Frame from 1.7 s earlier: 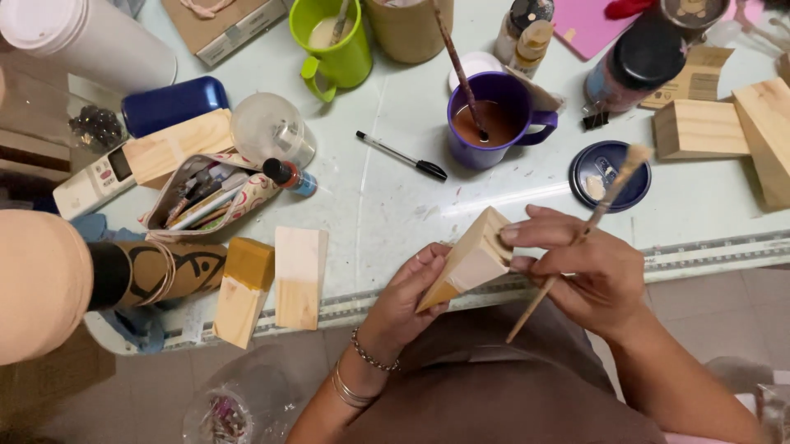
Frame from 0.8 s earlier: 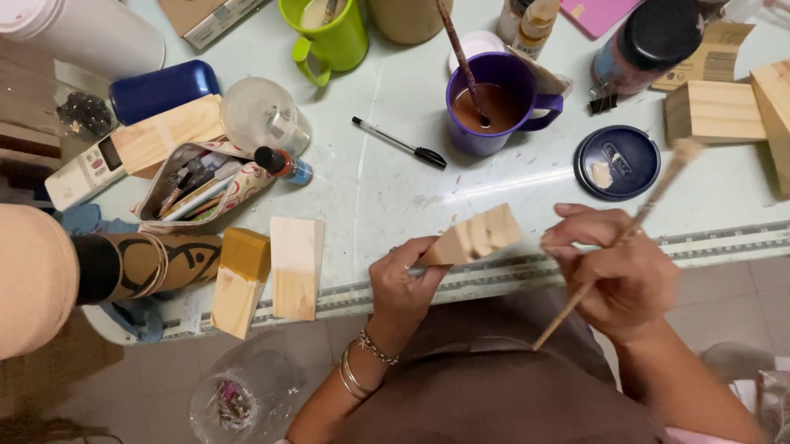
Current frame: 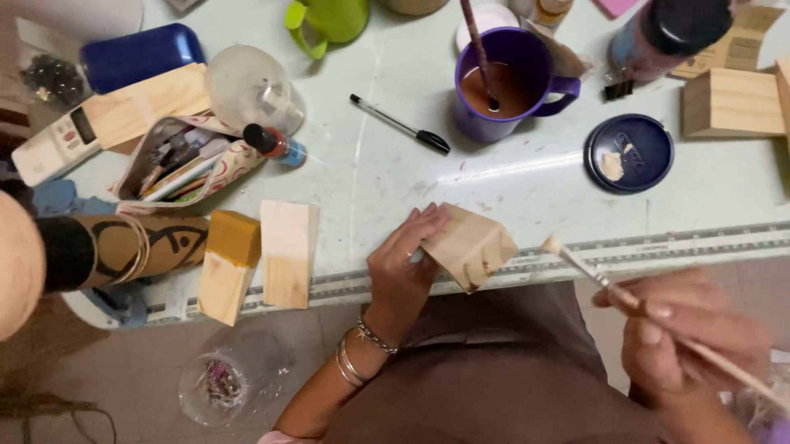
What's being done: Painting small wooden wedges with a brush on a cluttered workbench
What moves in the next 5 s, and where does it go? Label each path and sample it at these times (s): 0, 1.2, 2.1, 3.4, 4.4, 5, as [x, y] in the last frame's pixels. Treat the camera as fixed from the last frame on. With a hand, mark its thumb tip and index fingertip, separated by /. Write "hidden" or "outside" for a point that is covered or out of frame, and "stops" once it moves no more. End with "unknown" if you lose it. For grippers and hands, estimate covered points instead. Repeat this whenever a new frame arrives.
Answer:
wooden wedge with cream-painted end: [468, 247] [456, 250] [460, 249] [444, 232] [441, 230] [445, 235]
paintbrush with pale wooden handle: [673, 331] [594, 280] [607, 268] [558, 307] stops
left hand: [452, 246]/[443, 220] [432, 244]/[431, 226] [438, 244]/[432, 224] stops
right hand: [647, 324]/[641, 318] [551, 274]/[560, 282] [554, 254]/[573, 284] [530, 281]/[555, 293] [521, 288]/[536, 286] [522, 282]/[532, 283]

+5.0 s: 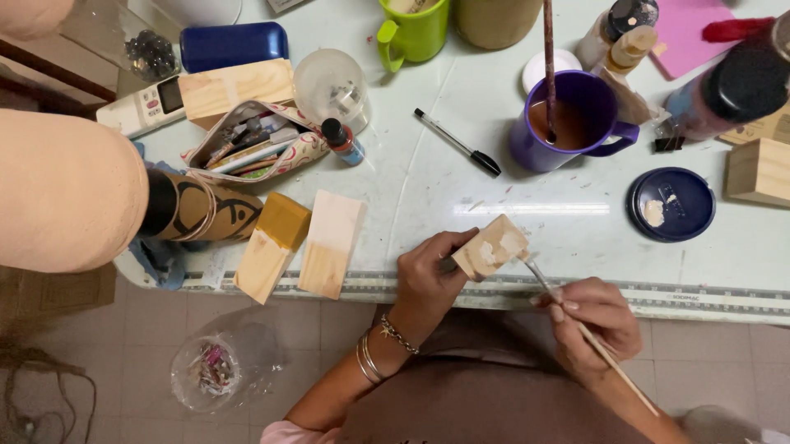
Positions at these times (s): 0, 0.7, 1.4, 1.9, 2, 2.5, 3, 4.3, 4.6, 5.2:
wooden wedge with cream-painted end: [489, 248] [493, 265] [501, 265] stops
paintbrush with pale wooden handle: [589, 335] outside [755, 254] [680, 336] [667, 354] [677, 345] [682, 343] [682, 316] [638, 382] outside
right hand: [557, 304]/[568, 305] [737, 208]/[726, 215] [734, 250]/[728, 231] [610, 300]/[602, 293] [590, 308]/[577, 302] [608, 297]/[614, 287] [606, 297]/[611, 291] [618, 292]/[615, 290] [572, 343]/[566, 334] [731, 207]/[729, 210]

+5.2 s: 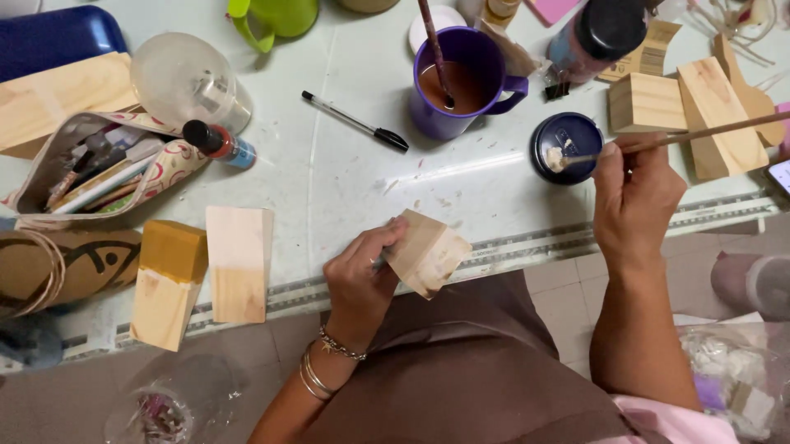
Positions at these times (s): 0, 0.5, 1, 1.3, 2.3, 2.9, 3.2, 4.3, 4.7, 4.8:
paintbrush with pale wooden handle: [676, 138] [661, 137] [577, 326] [591, 308] [573, 312] [540, 336] [531, 334] [549, 333] [544, 348] [539, 353]
left hand: [413, 250]/[402, 227] [407, 242]/[403, 228] [402, 243]/[399, 230] [404, 245]/[397, 230] [401, 246]/[396, 232] [401, 247]/[392, 232] [395, 248]/[392, 233] [384, 252]/[391, 235] [394, 247]/[391, 236] [393, 248]/[391, 234]
right hand: [616, 147]/[615, 149] [606, 143]/[607, 144] [511, 304]/[501, 306] [532, 279]/[532, 275] [520, 290]/[519, 285] [488, 310]/[484, 297] [491, 317]/[492, 301] [515, 315]/[509, 304] [510, 327]/[501, 314] [508, 334]/[503, 324]

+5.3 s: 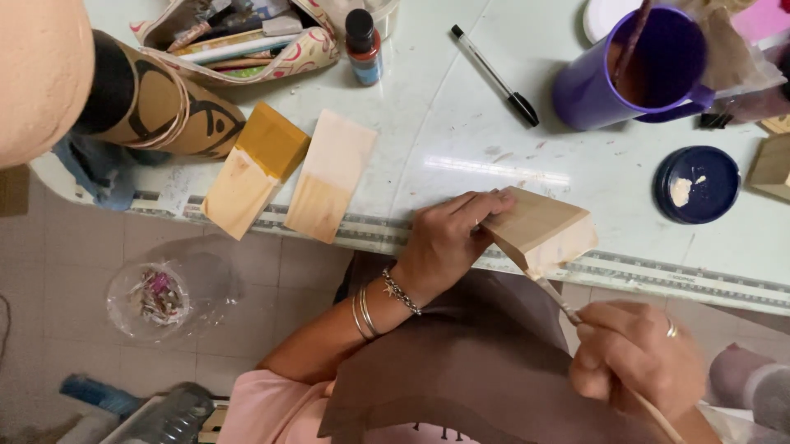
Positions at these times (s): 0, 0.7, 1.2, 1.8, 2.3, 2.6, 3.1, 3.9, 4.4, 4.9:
paintbrush with pale wooden handle: [614, 366] outside outside [653, 390] [653, 379] [658, 375] [716, 378] [740, 339] [741, 342] [737, 358]
left hand: [499, 219]/[508, 200] [486, 215]/[519, 201] [478, 223]/[518, 200] [511, 218]/[517, 202] [520, 221]/[520, 205] [515, 213]/[522, 203] [519, 215]/[523, 203] [529, 226]/[522, 204] [525, 218]/[524, 201] [516, 215]/[523, 200]
right hand: [589, 336]/[582, 339] outside/[785, 202] [769, 186]/[765, 185] [616, 356]/[596, 344] [617, 325]/[606, 320] [612, 331]/[594, 331] [644, 322]/[624, 321] [686, 299]/[670, 281] [683, 299]/[673, 285] [677, 316]/[669, 302]

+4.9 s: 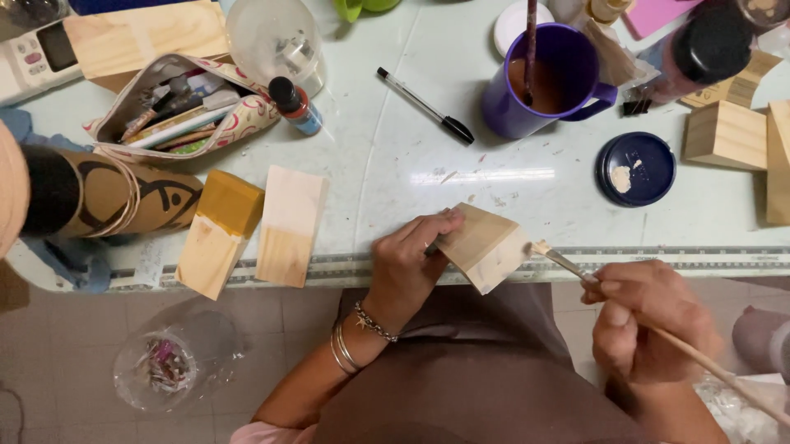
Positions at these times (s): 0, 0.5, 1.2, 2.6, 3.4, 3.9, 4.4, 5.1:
paintbrush with pale wooden handle: [667, 337] [658, 343] [605, 352] [638, 361] [658, 340] [662, 297] [617, 362] [660, 318]
right hand: [608, 305]/[604, 292] [599, 315]/[595, 301] [561, 327]/[553, 311] [585, 333]/[583, 322] [589, 304]/[596, 302] [599, 272]/[607, 267] [549, 324]/[545, 312] [593, 283]/[585, 287]

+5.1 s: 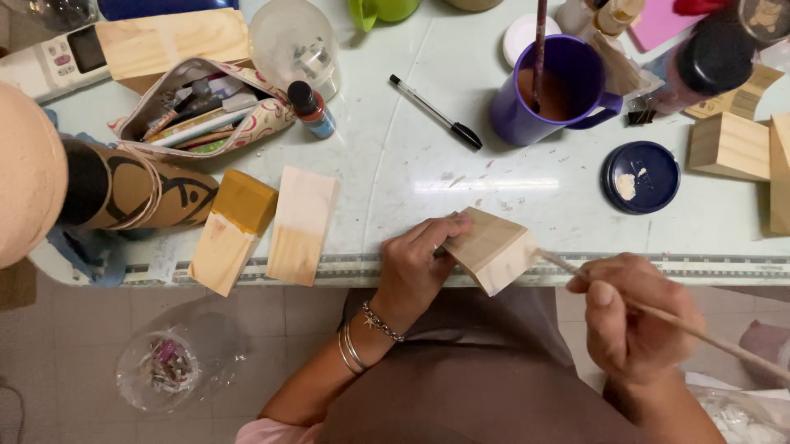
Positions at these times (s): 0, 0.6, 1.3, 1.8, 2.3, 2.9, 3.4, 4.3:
wooden wedge with cream-painted end: [490, 249] [492, 249] [491, 249] [470, 212] [466, 212] [475, 215] [478, 218] [457, 202]
paintbrush with pale wooden handle: [667, 317] [634, 350] [621, 366] [700, 316] [647, 292] [558, 239] [547, 231] [714, 275]
left hand: [471, 239]/[466, 223] [467, 237]/[466, 222] [465, 236]/[466, 223] [474, 245]/[455, 238] [475, 253]/[459, 240] [476, 255]/[441, 266] [474, 255]/[435, 267] [466, 244]/[450, 214]
right hand: [601, 282]/[592, 287] [586, 321]/[576, 319] [578, 336]/[562, 327] [665, 274]/[643, 265] [624, 260]/[611, 239] [520, 211]/[526, 205] [522, 202]/[523, 205] [684, 237]/[710, 233]

